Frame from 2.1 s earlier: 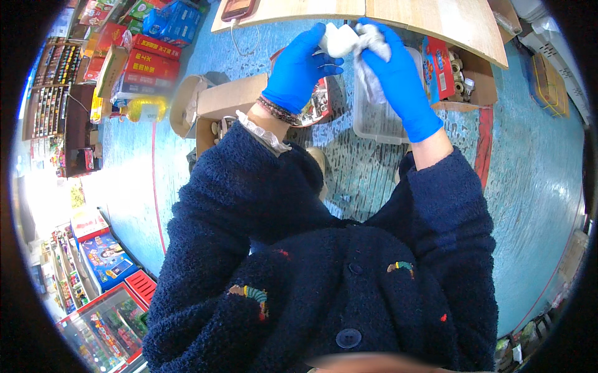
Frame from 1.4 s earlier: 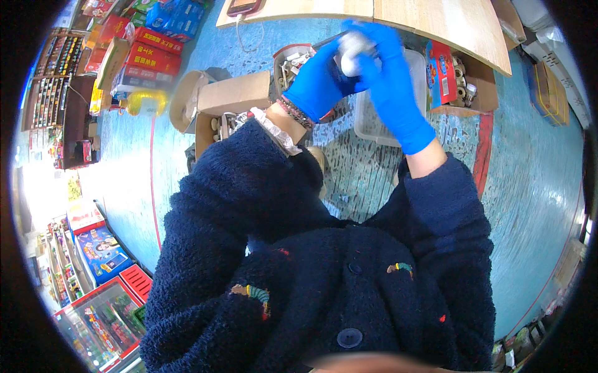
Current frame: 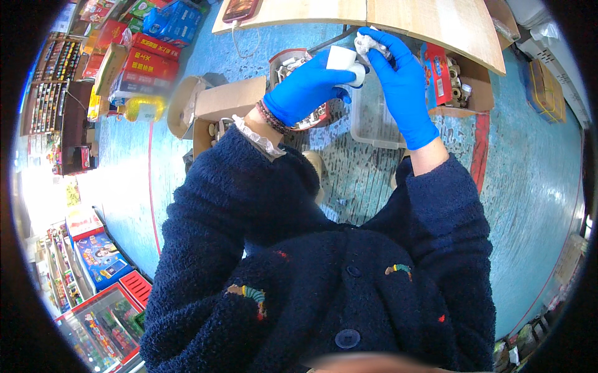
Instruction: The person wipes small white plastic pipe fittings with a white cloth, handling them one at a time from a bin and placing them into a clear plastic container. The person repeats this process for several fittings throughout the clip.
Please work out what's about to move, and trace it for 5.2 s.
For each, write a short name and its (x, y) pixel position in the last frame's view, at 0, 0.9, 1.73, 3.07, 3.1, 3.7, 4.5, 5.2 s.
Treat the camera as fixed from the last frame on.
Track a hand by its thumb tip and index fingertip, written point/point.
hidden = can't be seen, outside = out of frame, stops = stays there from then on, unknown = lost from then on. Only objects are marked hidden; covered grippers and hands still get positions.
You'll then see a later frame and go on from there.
white plastic pipe elbow fitting: (345, 63) (351, 74) (349, 67) (327, 56) (328, 56) (340, 60) (301, 40) (312, 56)
white cloth: (369, 47) (367, 56) (368, 54) (348, 61) (348, 61) (370, 65) (372, 109) (383, 61)
left hand: (348, 75)/(356, 57) (353, 91)/(348, 64) (333, 59)/(350, 56) (334, 70)/(335, 55) (331, 66)/(336, 54) (339, 57)/(340, 46) (286, 43)/(304, 27) (322, 68)/(326, 57)
right hand: (370, 52)/(367, 32) (364, 62)/(360, 46) (359, 56)/(356, 36) (345, 70)/(341, 54) (344, 72)/(340, 56) (356, 67)/(363, 54) (370, 92)/(347, 86) (397, 45)/(379, 32)

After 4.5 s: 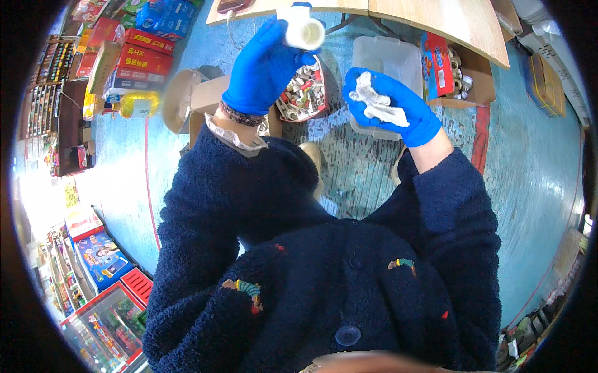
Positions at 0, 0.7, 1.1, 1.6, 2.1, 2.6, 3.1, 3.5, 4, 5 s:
white plastic pipe elbow fitting: (301, 28) (312, 45) (307, 39) (304, 37) (307, 39) (311, 36) (321, 36) (331, 49) (337, 46) (346, 59)
white cloth: (376, 101) (386, 51) (371, 43) (361, 49) (347, 93) (370, 65) (355, 81) (331, 96) (385, 131) (382, 129)
left hand: (285, 31)/(304, 15) (323, 58)/(326, 46) (292, 30)/(321, 31) (284, 25)/(308, 22) (321, 53)/(323, 37) (291, 31)/(312, 29) (318, 38)/(321, 26) (328, 54)/(328, 36) (333, 63)/(329, 28) (334, 71)/(340, 31)
right hand: (374, 83)/(350, 76) (402, 35)/(382, 21) (394, 37)/(377, 20) (368, 55)/(365, 26) (355, 60)/(343, 51) (378, 44)/(374, 38) (350, 68)/(347, 48) (339, 90)/(332, 69) (364, 92)/(332, 64) (366, 75)/(337, 68)

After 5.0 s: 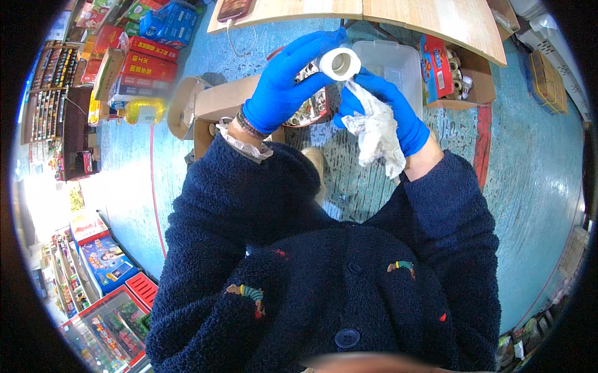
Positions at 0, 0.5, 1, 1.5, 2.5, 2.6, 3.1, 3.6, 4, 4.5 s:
white plastic pipe elbow fitting: (339, 63) (323, 77) (293, 55) (316, 58) (320, 61) (321, 71) (317, 54) outside outside hidden
white cloth: (377, 131) (346, 121) (362, 88) (327, 70) (346, 138) (346, 137) (346, 136) (345, 126) (354, 105) (355, 73)
left hand: (329, 76)/(332, 37) (317, 67)/(330, 59) (297, 70)/(295, 43) (311, 54)/(323, 49) (321, 56)/(319, 42) (322, 58)/(325, 57) (314, 59)/(305, 25) outside outside (303, 6)/outside
right hand: (359, 79)/(332, 72) (334, 94)/(327, 78) (360, 67)/(351, 49) (335, 89)/(323, 73) (333, 102)/(318, 77) (342, 99)/(328, 84) (341, 95)/(326, 74) (352, 96)/(338, 80) (368, 87)/(357, 68) (385, 62)/(369, 44)

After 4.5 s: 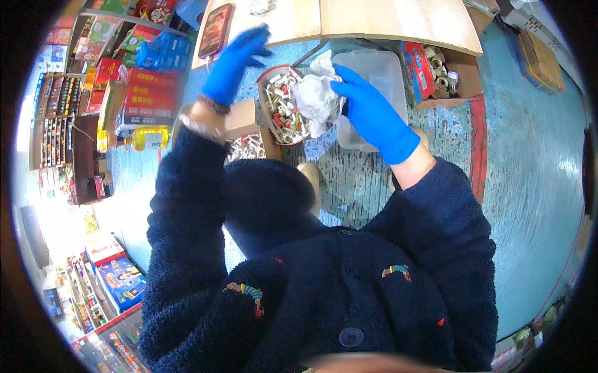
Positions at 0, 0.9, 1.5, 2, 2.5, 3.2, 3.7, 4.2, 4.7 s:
white cloth: (317, 95) (316, 104) outside outside outside hidden hidden hidden hidden
red-rimmed oval bin of fittings: (284, 104) (284, 104) (284, 104) (284, 104) (284, 104) (296, 117) (302, 125) stops
left hand: (260, 41)/(266, 30) (305, 94)/(305, 75) (301, 224)/(311, 196) (263, 181)/(261, 177) (276, 149)/(274, 141) (309, 151)/(311, 150) (301, 140)/(303, 135) (277, 161)/(282, 158) (274, 166)/(279, 161)
right hand: (336, 82)/(325, 65) (323, 100)/(322, 78) outside (352, 144)/(353, 134) (335, 171)/(331, 163) (337, 179)/(328, 162) (331, 176)/(323, 162) (317, 132)/(318, 124) (320, 109)/(321, 104)

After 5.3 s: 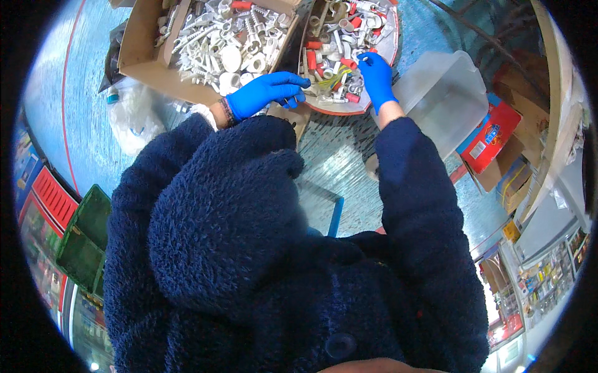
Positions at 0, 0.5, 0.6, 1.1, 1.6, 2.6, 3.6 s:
white plastic pipe clip: (363, 60) (297, 82) (296, 81) (282, 85) (272, 114) (274, 115) (270, 110)
white plastic pipe clip: hidden hidden hidden (367, 18) (287, 104) (287, 106) (281, 103)
left hand: (295, 90)/(307, 84) (295, 83)/(301, 72) (293, 82)/(300, 72) (283, 82)/(298, 70) (284, 85)/(301, 97) (284, 88)/(301, 97) (287, 83)/(298, 92)
right hand: (360, 61)/(358, 56) (321, 73)/(319, 61) (347, 42)/(343, 33) (367, 22)/(364, 9) (331, 91)/(326, 75) (344, 75)/(336, 68) (320, 79)/(318, 60)

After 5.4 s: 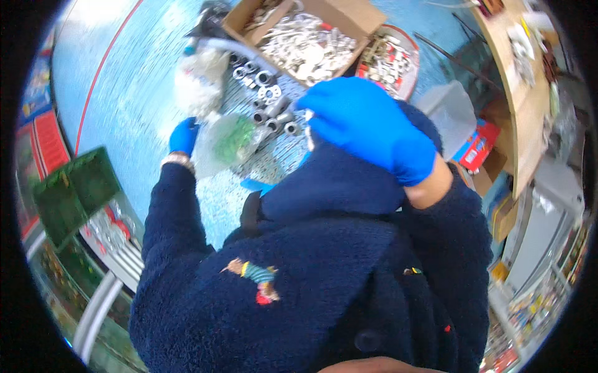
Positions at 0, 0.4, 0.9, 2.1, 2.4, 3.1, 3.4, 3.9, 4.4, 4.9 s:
white plastic pipe clip: hidden (279, 69) (342, 74) (338, 84) (341, 84) (340, 89) (341, 88) (344, 87) (349, 89) hidden
white plastic pipe clip: hidden (285, 58) (351, 67) (348, 75) (351, 76) (344, 80) (349, 76) (376, 74) (374, 97) (370, 89)
white plastic pipe clip: hidden hidden hidden (375, 81) (388, 75) (361, 74) (357, 73) (378, 70) (374, 94) (373, 88)
left hand: (198, 127)/(196, 120) (286, 42)/(296, 45) (349, 54)/(359, 64) (339, 56)/(353, 72) (343, 55)/(356, 72) (339, 61)/(351, 74) (344, 66)/(352, 73) (348, 64)/(358, 74) (351, 85)/(356, 85) (351, 80)/(356, 88)
right hand: (319, 121)/(308, 104) (460, 89)/(456, 79) (393, 87)/(389, 84) (377, 83)/(375, 80) (396, 76)/(389, 70) (361, 79)/(364, 69) (361, 81)/(365, 71) (376, 76)/(375, 66) (366, 89)/(364, 84) (368, 88)/(366, 87)

